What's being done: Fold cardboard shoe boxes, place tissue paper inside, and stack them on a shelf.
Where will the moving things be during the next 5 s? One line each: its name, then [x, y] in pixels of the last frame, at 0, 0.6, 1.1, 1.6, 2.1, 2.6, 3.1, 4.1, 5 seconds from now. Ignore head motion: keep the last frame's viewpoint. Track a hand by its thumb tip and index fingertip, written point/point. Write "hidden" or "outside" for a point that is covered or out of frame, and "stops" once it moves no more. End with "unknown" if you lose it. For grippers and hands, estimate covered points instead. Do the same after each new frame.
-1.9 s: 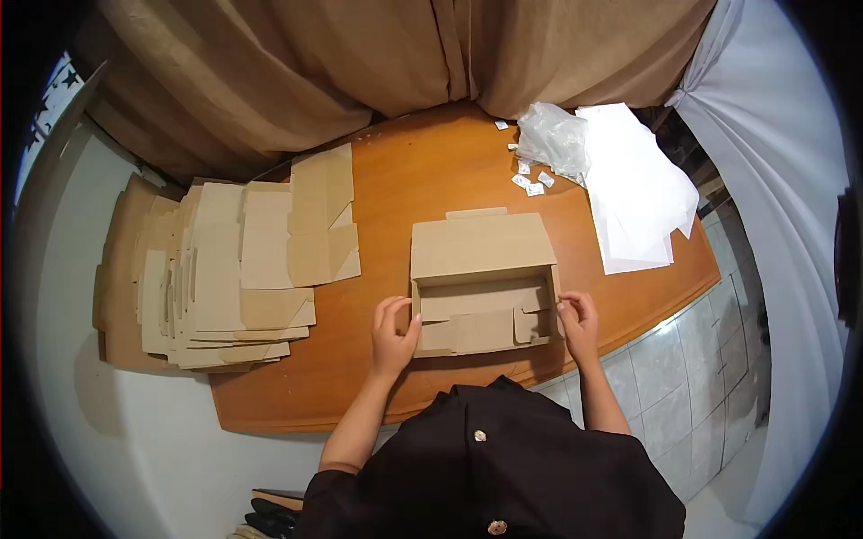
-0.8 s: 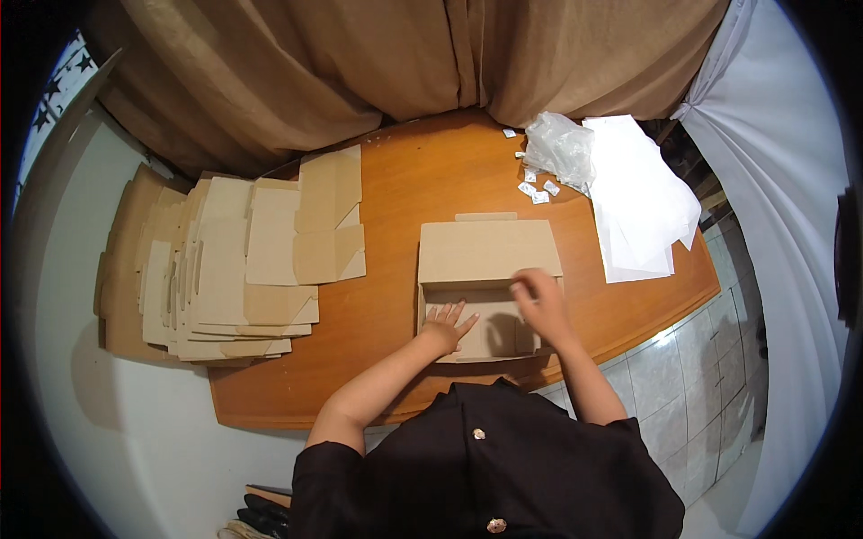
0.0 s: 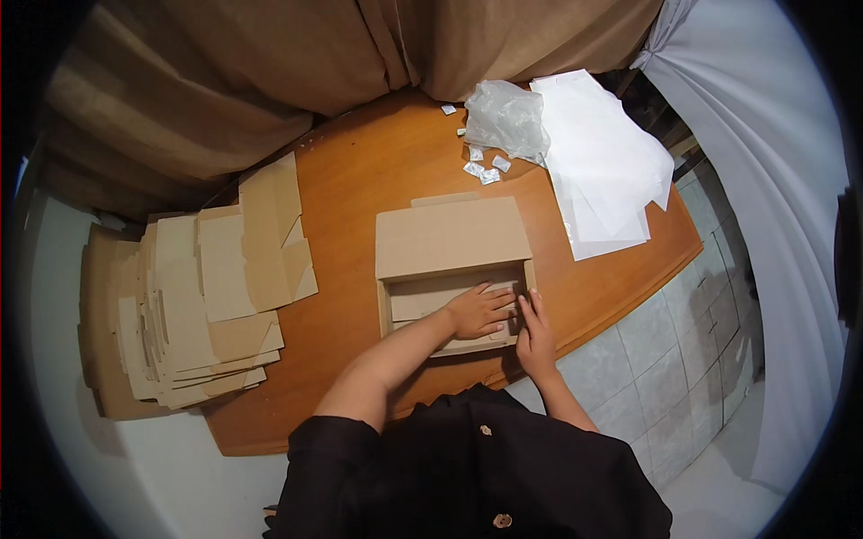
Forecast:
white tissue paper sheet: [603, 162] [603, 162] [601, 173] [603, 165] [581, 265] [578, 230] [451, 266] [456, 287] [459, 303]
right hand: [525, 327]/[521, 302] [567, 258]/[585, 239] [597, 249]/[613, 238] [624, 238]/[625, 234] [601, 356]/[606, 349] [589, 358]/[606, 317] [526, 323]/[531, 325] [553, 308]/[560, 294] [506, 198]/[508, 182]

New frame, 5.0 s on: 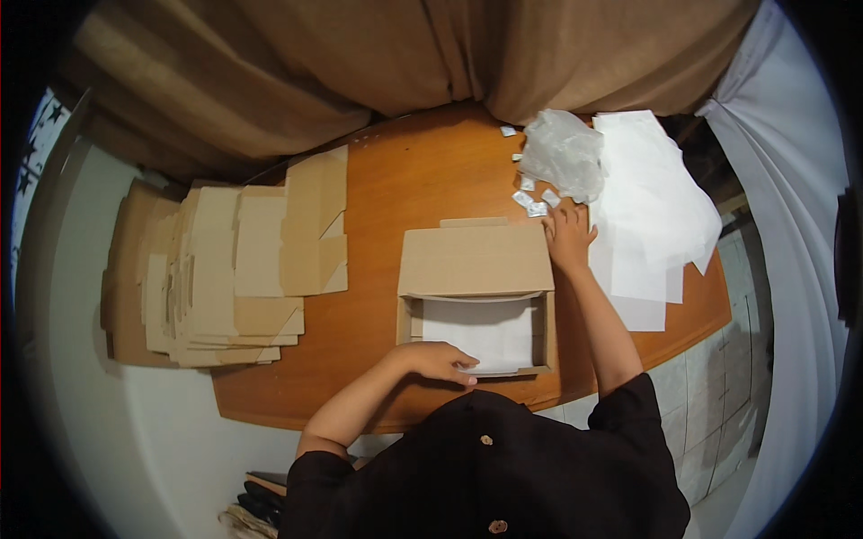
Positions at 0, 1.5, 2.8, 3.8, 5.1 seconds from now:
white tissue paper sheet: [479, 333] [486, 333] [484, 330] [461, 330] [473, 317]
small white silica gel packet: [538, 209] [553, 267] hidden hidden [492, 334]
left hand: [474, 380]/[474, 363] [457, 349]/[464, 340] [465, 345]/[457, 342] [409, 325]/[409, 311] [453, 356]/[435, 335]
right hand: [549, 231]/[554, 216] [558, 270]/[555, 267] [507, 311]/[504, 308] [508, 366]/[508, 365] [540, 275]/[570, 233]

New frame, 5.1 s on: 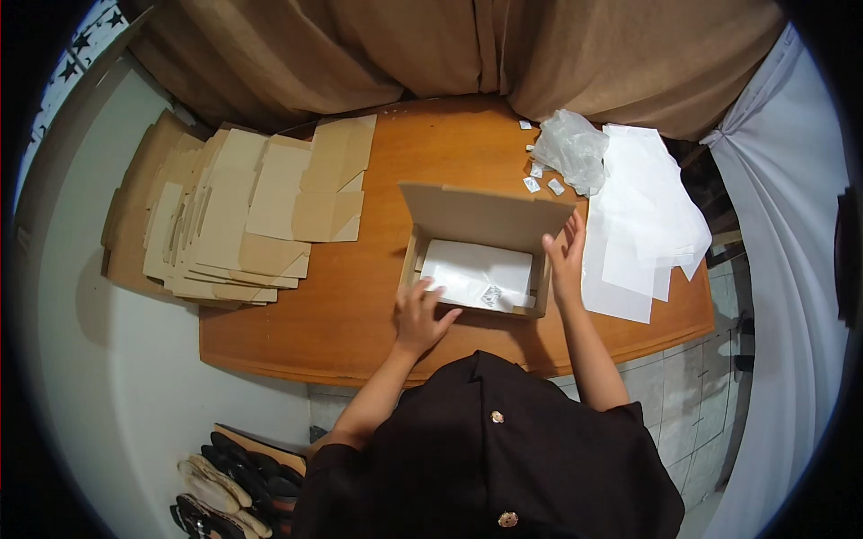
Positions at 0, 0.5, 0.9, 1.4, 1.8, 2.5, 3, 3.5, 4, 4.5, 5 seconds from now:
brown cardboard shoe box: [479, 251] [482, 268] [489, 270] [487, 270] [476, 265] [486, 352] outside hidden hidden hidden hidden
left hand: [452, 311]/[438, 287] [437, 300]/[396, 255] [445, 302]/[413, 276] [442, 307]/[423, 285] [433, 293]/[409, 270] [465, 390]/[448, 364] outside outside unknown
right hand: [544, 237]/[573, 211] [509, 319]/[560, 283] [511, 317]/[547, 298] [544, 299]/[548, 282] [537, 261]/[544, 246] [536, 391]/[541, 355] [509, 531]/[499, 489] outside unknown

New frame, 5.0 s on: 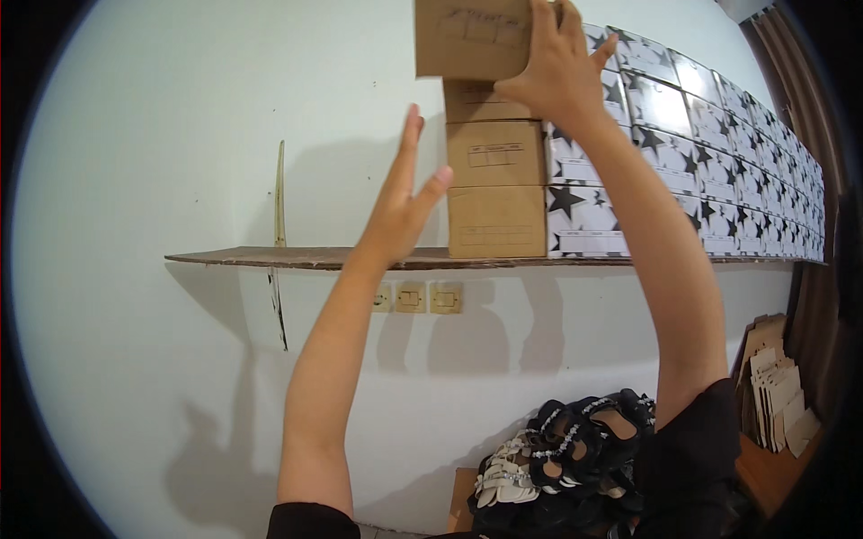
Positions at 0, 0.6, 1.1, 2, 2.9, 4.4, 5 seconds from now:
left hand: [441, 161]/[406, 107] [461, 220]/[455, 168] [455, 221]/[459, 176] [453, 320]/[457, 259] unknown
right hand: [513, 83]/outside [494, 47]/[475, 10] [456, 70]/[460, 42] [668, 291]/[683, 236] unknown

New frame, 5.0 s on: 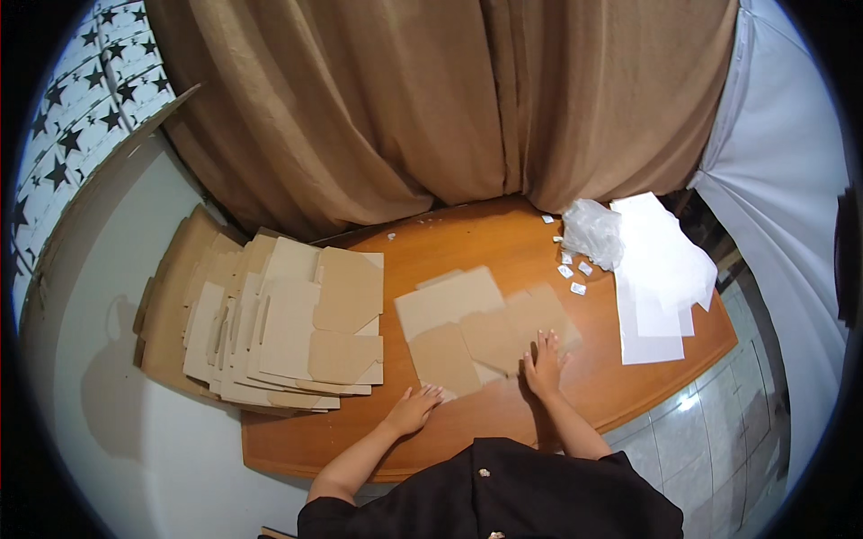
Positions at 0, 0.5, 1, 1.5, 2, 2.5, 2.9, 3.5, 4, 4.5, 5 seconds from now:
brown cardboard shoe box: [479, 333] [493, 352] [493, 349] [496, 392] [497, 405] [505, 408] [503, 401] [489, 377] [494, 375] stops
left hand: [432, 410]/[440, 400] [469, 414]/[439, 381] [463, 403]/[454, 385] [375, 360]/[394, 358] [418, 378]/[444, 370] [429, 377]/[445, 361] [435, 355]/[450, 363] [368, 369]/[365, 355] [470, 399]/[466, 380] [487, 395]/[479, 384] [430, 384]/[421, 366]
right hand: [526, 358]/[541, 336] [566, 401]/[592, 385] [580, 386]/[590, 372] [616, 376]/[616, 352] [574, 373]/[558, 372] [585, 365]/[571, 364] [576, 340]/[564, 341] [555, 364]/[585, 325] [581, 367]/[578, 351] [547, 374]/[543, 361] [566, 366]/[563, 356]

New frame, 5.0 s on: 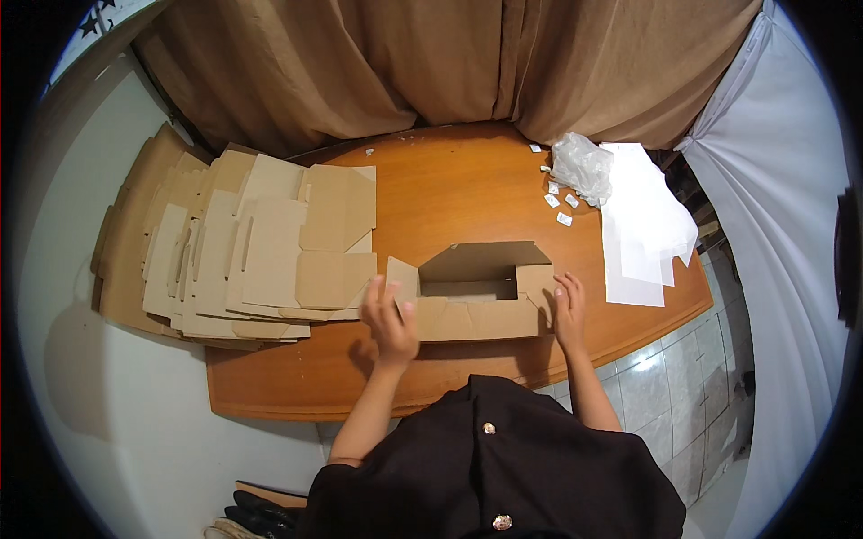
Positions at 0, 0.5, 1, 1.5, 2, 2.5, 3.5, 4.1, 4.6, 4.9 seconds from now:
brown cardboard shoe box: [481, 294] [481, 287] [482, 301] [481, 299] [480, 300] [479, 300] [488, 259] [484, 285] [483, 292] [483, 293]
left hand: [414, 304]/[405, 284] [426, 294]/[416, 279] [423, 283]/[410, 268] [443, 295]/[410, 262] [445, 296]/[408, 259] [421, 273]/[411, 259] [389, 253]/[401, 244] [411, 334]/[408, 320] [455, 321]/[465, 318] [455, 331]/[456, 325]
right hand: [556, 293]/[552, 283] [533, 271]/[533, 259] [544, 270]/[543, 260] [533, 279]/[541, 261] [529, 277]/[533, 264] [530, 276]/[532, 264] [601, 246]/[575, 250] [563, 327]/[562, 323] [485, 332]/[488, 324] [481, 335]/[488, 326]

